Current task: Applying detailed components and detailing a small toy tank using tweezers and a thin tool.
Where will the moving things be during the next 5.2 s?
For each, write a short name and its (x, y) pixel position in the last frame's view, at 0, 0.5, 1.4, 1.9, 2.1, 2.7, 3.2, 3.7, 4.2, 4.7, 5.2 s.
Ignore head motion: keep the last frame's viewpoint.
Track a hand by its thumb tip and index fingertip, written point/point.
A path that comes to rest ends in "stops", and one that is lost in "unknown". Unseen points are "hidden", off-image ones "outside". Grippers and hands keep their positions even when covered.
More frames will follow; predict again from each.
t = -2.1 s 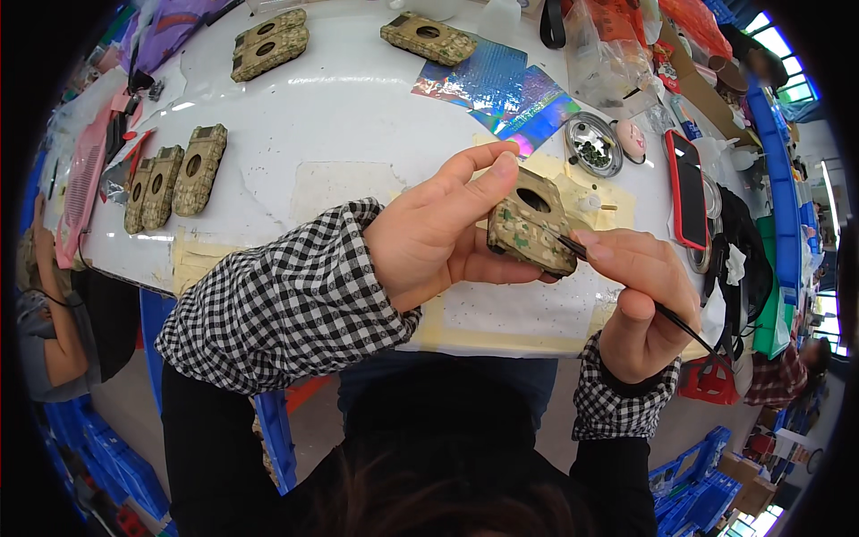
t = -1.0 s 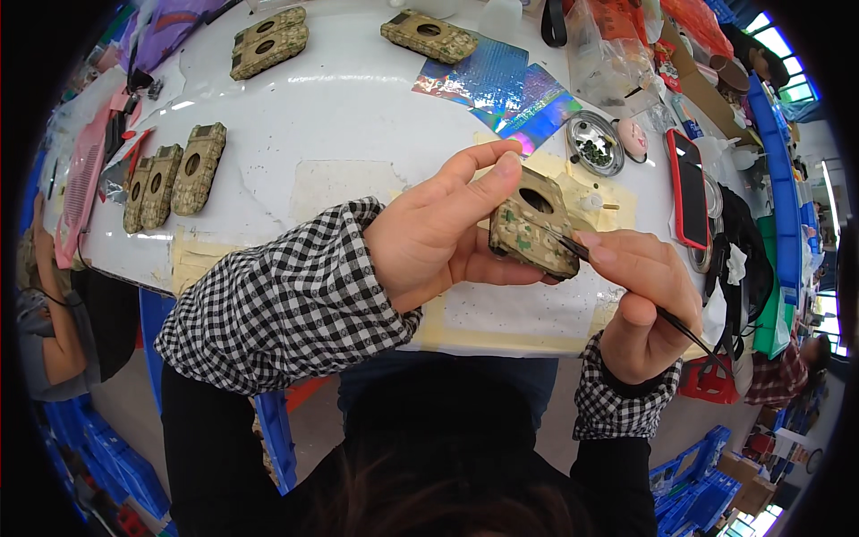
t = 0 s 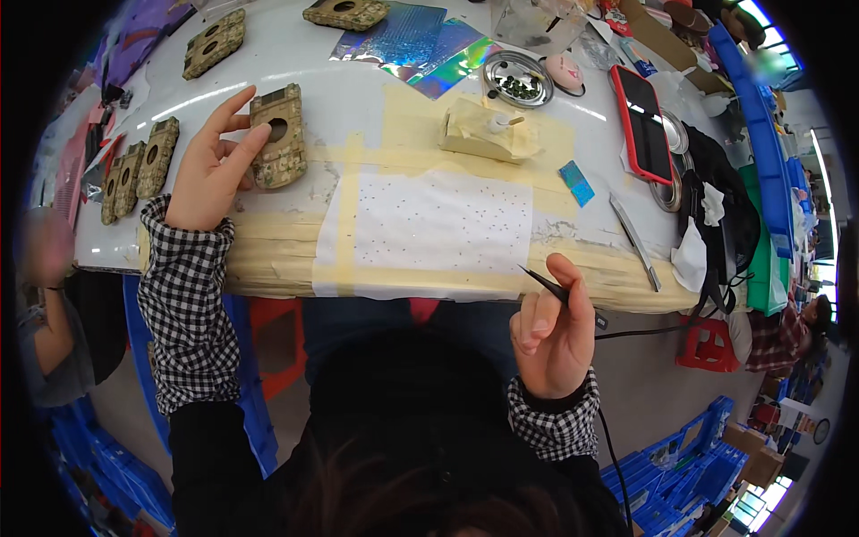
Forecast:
black tweezers: (562, 294) (581, 337) (525, 325) (513, 328) (512, 330) (507, 338) (508, 336) stops
metal craft knife: (635, 242) (635, 242) (621, 240) (588, 310) (575, 318) (580, 305) (577, 321) (575, 311) (570, 317) (579, 322) (578, 314)
left hand: (261, 127)/(256, 92) (501, 363)/(523, 340) (523, 322)/(530, 356) (509, 313)/(511, 354) (507, 316)/(510, 355) (505, 321)/(520, 355) (511, 340)/(530, 337) (512, 347)/(530, 331) (511, 347)/(528, 330) (510, 326)/(508, 354) (507, 319)/(499, 354)
right hand: (588, 283)/(544, 253) (578, 377)/(568, 291) (622, 244)/(635, 216) (580, 309)/(586, 276) (562, 318)/(566, 284) (568, 308)/(571, 277) (567, 322)/(570, 291) (565, 319)/(567, 281) (562, 320)/(564, 285) (566, 321)/(569, 291) (561, 317)/(565, 283)

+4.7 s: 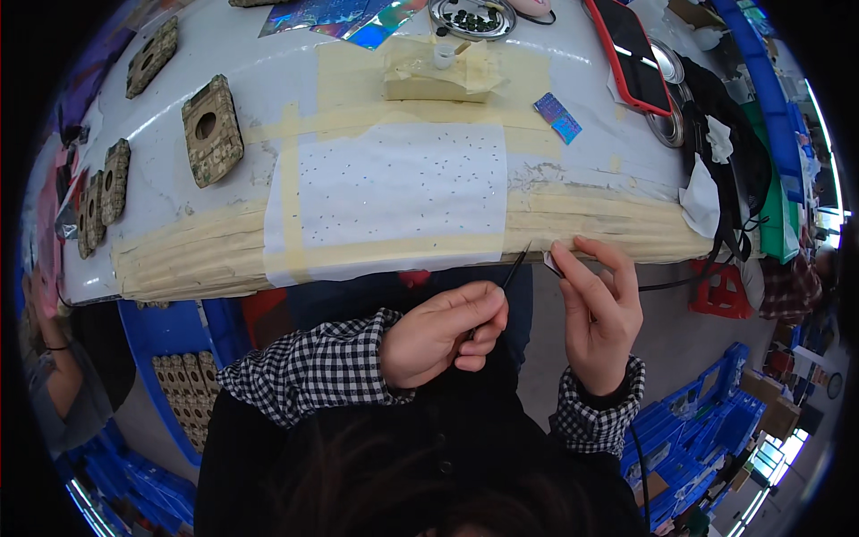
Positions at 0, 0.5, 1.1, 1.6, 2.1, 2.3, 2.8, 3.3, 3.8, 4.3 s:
black tweezers: (497, 298) (493, 298) (486, 307) (485, 302) (484, 302) (482, 303) (479, 304) (489, 318) (487, 322) (492, 330)
metal craft knife: (580, 278) (577, 269) (563, 276) (563, 269) (564, 268) (560, 274) (560, 266) (588, 292) (629, 279) (635, 259)
left hand: (497, 291)/(499, 323) (494, 284)/(488, 325) (493, 273)/(500, 314) (496, 269)/(489, 314) (494, 267)/(495, 316) (492, 262)/(489, 316) (490, 259)/(484, 314) (508, 300)/(489, 342) (497, 307)/(477, 346) (501, 315)/(492, 359)
right hand: (564, 279)/(562, 245) (557, 275)/(557, 236) (551, 277)/(547, 240) (551, 274)/(546, 236) (550, 273)/(549, 235) (549, 274)/(545, 239) (551, 268)/(549, 231) (534, 289)/(546, 274) (601, 267)/(590, 274) (605, 238)/(608, 233)

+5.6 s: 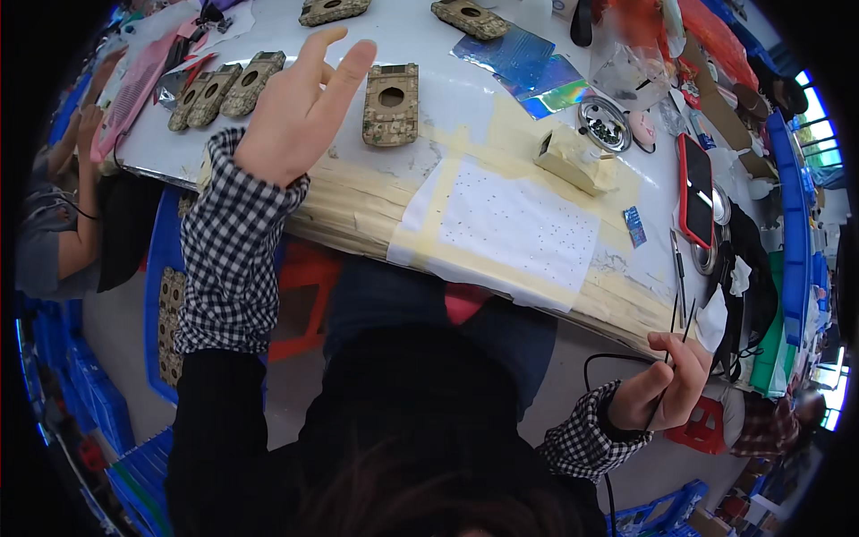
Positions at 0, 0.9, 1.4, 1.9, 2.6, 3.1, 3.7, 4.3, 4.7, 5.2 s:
camouflage toy tank hull: (391, 105) (510, 70) (541, 97) (544, 111) (536, 123) (545, 139) stops
black tweezers: (671, 365) (696, 277) (672, 213) (640, 207) (691, 208) (665, 172) (656, 174) stops
thin applicator needle: (603, 156) (603, 156) (603, 156) (603, 156) (645, 156) (609, 137) (602, 141) stops
left hand: (368, 66)/(349, 55) (556, 88)/(548, 79) (515, 54)/(551, 75) (519, 64)/(552, 98) (516, 74)/(541, 101) (539, 83)/(550, 112) (543, 84)/(551, 115) (537, 84)/(554, 120) (536, 83)/(553, 115) (542, 87)/(550, 113)
right hand: (661, 369)/(673, 338) (672, 233)/(688, 230) (652, 175)/(653, 157) (608, 177)/(621, 158) (660, 172)/(669, 159) (633, 136)/(628, 131) (625, 137)/(619, 134) (621, 137)/(619, 135) (620, 137)/(618, 134) (631, 134)/(620, 134)

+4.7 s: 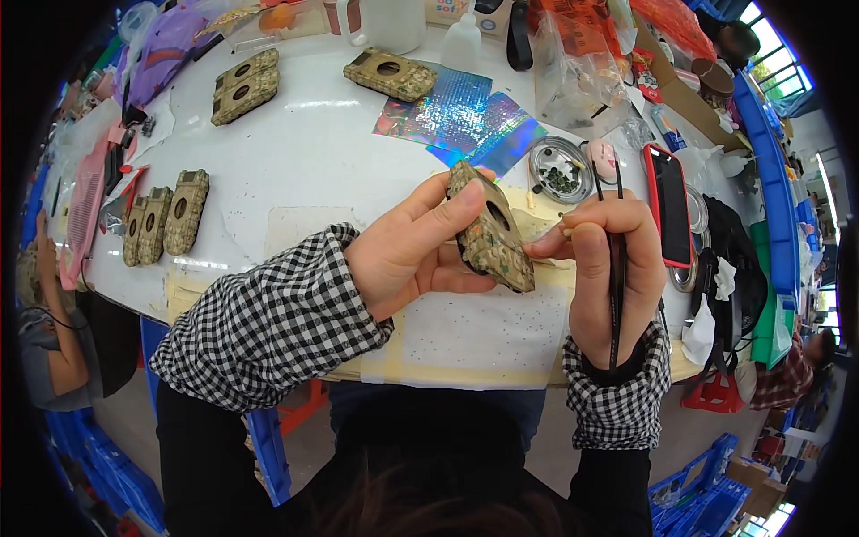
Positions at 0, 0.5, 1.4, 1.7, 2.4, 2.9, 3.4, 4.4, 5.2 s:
camouflage toy tank hull: (491, 228) (492, 229) (494, 232) (494, 233) (485, 225) (464, 225) (462, 219) (489, 282) (587, 363)
black tweezers: (617, 263) (620, 263) (628, 268) (624, 269) (607, 271) (677, 364) (705, 379) (711, 406) (685, 409)
thin applicator needle: (550, 239) (553, 239) (561, 239) (555, 240) (565, 229) stops
white wiping cloth: (698, 333) (698, 333) (698, 333) (698, 333) (698, 333) (698, 333) (698, 333) (674, 350) (622, 355)
left hand: (467, 173)/(497, 185) (474, 179)/(494, 184) (459, 177)/(508, 200) (460, 179)/(508, 204) (445, 169)/(500, 198) (426, 169)/(492, 195) (427, 170)/(487, 192) (450, 228)/(497, 216) (582, 321)/(593, 324)
right hand: (575, 224)/(572, 220) (588, 223)/(575, 219) (590, 230)/(584, 221) (579, 233)/(579, 222) (580, 225)/(594, 223) (677, 341)/(692, 327) (701, 360)/(698, 358) (718, 406)/(708, 378) (677, 411)/(665, 386)

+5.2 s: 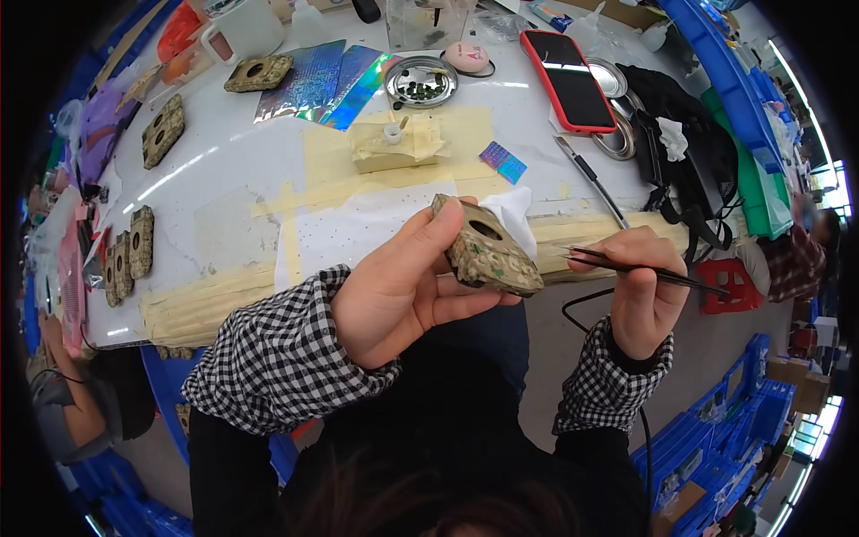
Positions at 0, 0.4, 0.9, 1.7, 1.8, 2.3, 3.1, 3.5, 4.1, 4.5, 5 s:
camouflage toy tank hull: (489, 247) (488, 241) (497, 253) (502, 265) (501, 264) (500, 268) (505, 271) (502, 271) (503, 295) (417, 328) (251, 190)
black tweezers: (644, 271) (598, 292) (608, 293) (631, 308) (628, 308) (626, 304) (636, 285) (641, 251) (570, 271) (630, 255) (621, 221)
white wiping cloth: (511, 219) (507, 211) (511, 213) (520, 232) (517, 232) (518, 234) (528, 232) (521, 223) (521, 223) (521, 223) (566, 179)
left hand: (444, 196)/(489, 207) (447, 191)/(490, 205) (463, 205)/(497, 220) (476, 220)/(499, 227) (479, 221)/(501, 227) (477, 222)/(500, 232) (472, 222)/(504, 238) (466, 219)/(509, 237) (470, 250)/(508, 255) (375, 282)/(432, 262) (203, 166)/(274, 142)
right hand: (632, 276)/(606, 250) (567, 292)/(562, 272) (582, 285)/(572, 271) (615, 318)/(593, 283) (602, 319)/(583, 287) (608, 313)/(587, 286) (643, 290)/(610, 259) (624, 238)/(619, 231) (548, 260)/(558, 250) (598, 207)/(613, 209) (603, 187)/(618, 183)

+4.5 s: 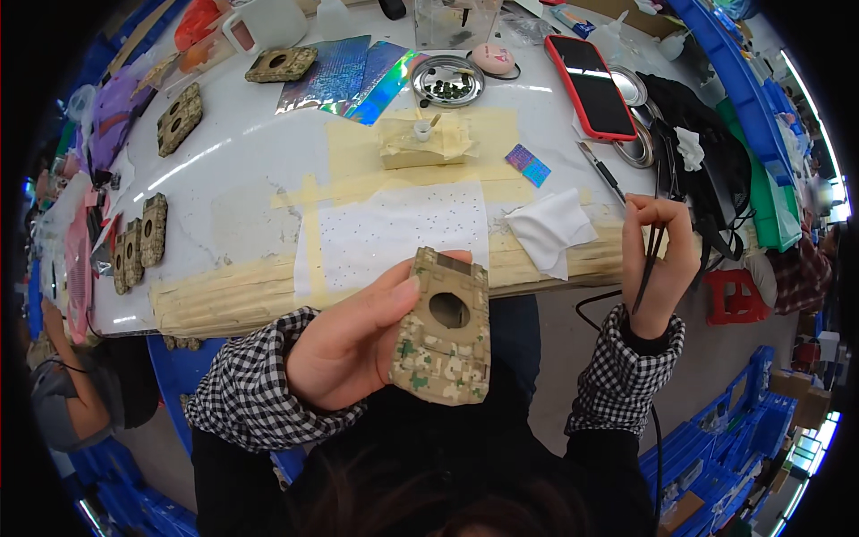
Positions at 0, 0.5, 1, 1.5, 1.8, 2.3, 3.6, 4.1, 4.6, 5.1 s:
camouflage toy tank hull: (446, 326) (278, 178) (320, 162) (316, 168) (317, 166) (335, 163) (331, 187) stops
black tweezers: (650, 262) (641, 229) (640, 210) (607, 213) (627, 221) (610, 162) (392, 165) stops
white wiping cloth: (550, 230) (591, 186) (567, 193) (549, 192) (568, 201) (555, 164) hidden hidden hidden hidden
left hand: (409, 277)/(461, 261) (230, 150)/(303, 132) (278, 141)/(335, 137) (278, 146)/(333, 138) (278, 145)/(333, 136) (293, 147)/(328, 127) (311, 194)/(340, 141) (311, 198)/(339, 141) (308, 185)/(340, 143) (308, 184)/(339, 143)
right hand: (620, 214)/(634, 216) (625, 195)/(640, 191) (626, 175)/(631, 158) (581, 190)/(589, 176) (603, 193)/(615, 198) (631, 175)/(618, 118) (355, 201)/(342, 177) stops

